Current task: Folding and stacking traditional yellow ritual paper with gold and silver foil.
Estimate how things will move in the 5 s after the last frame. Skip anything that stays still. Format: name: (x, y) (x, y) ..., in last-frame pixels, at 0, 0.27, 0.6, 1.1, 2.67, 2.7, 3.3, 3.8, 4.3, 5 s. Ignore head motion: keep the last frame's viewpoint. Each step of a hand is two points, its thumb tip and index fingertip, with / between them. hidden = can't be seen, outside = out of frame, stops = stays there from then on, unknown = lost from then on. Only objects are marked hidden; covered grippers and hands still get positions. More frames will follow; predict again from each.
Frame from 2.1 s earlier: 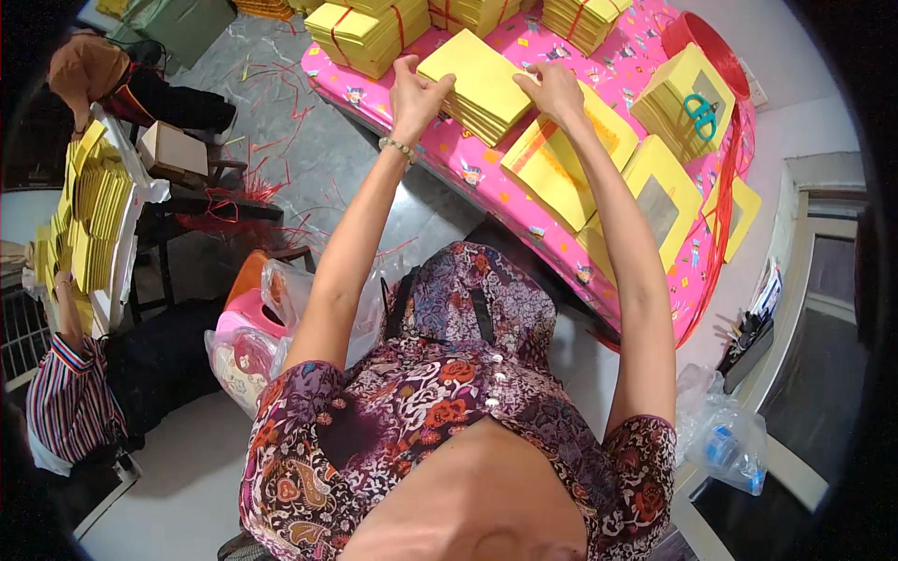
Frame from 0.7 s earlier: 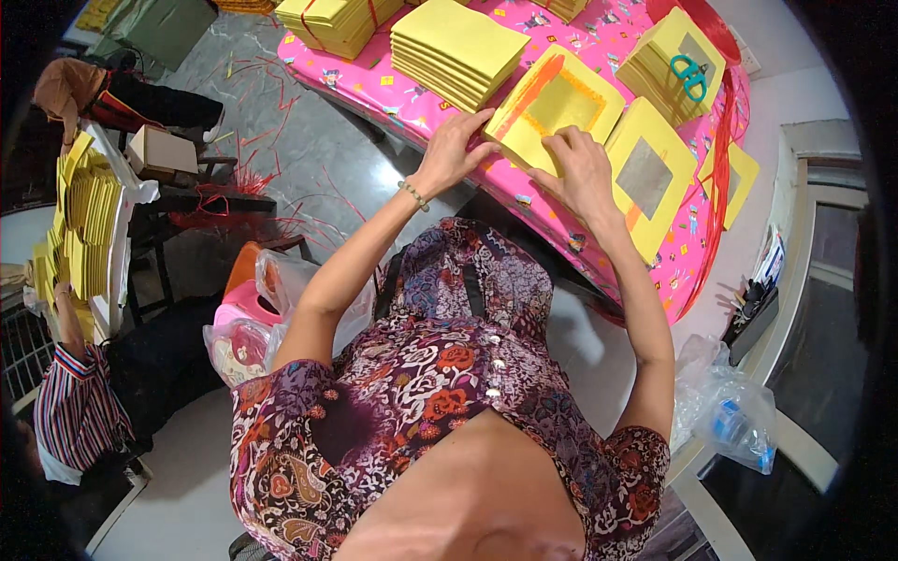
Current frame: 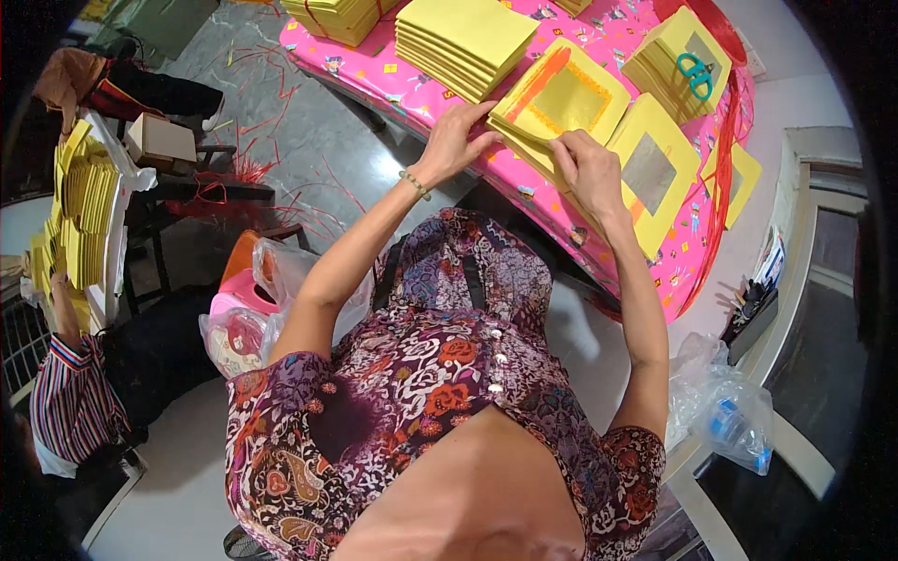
yellow ritual paper with gold foil: (560, 101) (560, 101) (561, 101) (561, 99) (565, 89) (564, 89) (565, 88) (563, 86) (568, 85) (580, 86)
left hand: (500, 137)/(494, 104) (500, 137)/(495, 105) (502, 136)/(497, 105) (504, 134)/(496, 102) (580, 138)/(592, 93) (580, 138)/(593, 93) (580, 140)/(591, 94) (571, 139)/(575, 98) stops
right hand: (553, 144)/(563, 151) (556, 142)/(564, 149) (557, 141)/(563, 147) (557, 138)/(563, 146) (596, 72)/(599, 74) (596, 72)/(598, 74) (589, 70)/(591, 69) (577, 99)/(587, 87) (573, 139)/(588, 112) (581, 148)/(586, 118)

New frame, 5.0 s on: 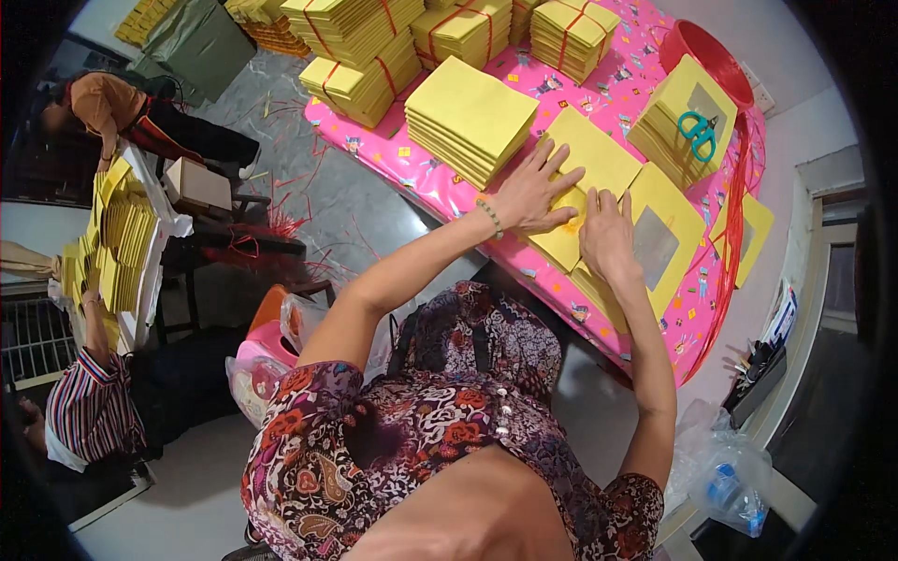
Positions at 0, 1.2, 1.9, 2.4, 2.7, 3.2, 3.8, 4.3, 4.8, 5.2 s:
yellow ritual paper with gold foil: (589, 157) (591, 150) (522, 91) (475, 106) (469, 115) (470, 116) (485, 121) (487, 107) stops
left hand: (574, 215)/(580, 169) (582, 149)/(561, 146) (491, 97)/(473, 79) (448, 103)/(420, 104) (447, 113)/(420, 108) (489, 136)/(470, 99) (496, 149)/(479, 101) (487, 119)/(485, 88) (587, 279)/(610, 241) (586, 273)/(607, 244)
right hand: (588, 223)/(593, 192) (589, 181)/(597, 184) (573, 100)/(579, 86) (512, 108)/(524, 102) (508, 115)/(520, 107) (511, 121)/(532, 107) (540, 128)/(555, 114) (657, 289)/(663, 277) (631, 326)/(666, 301) (624, 325)/(658, 304)

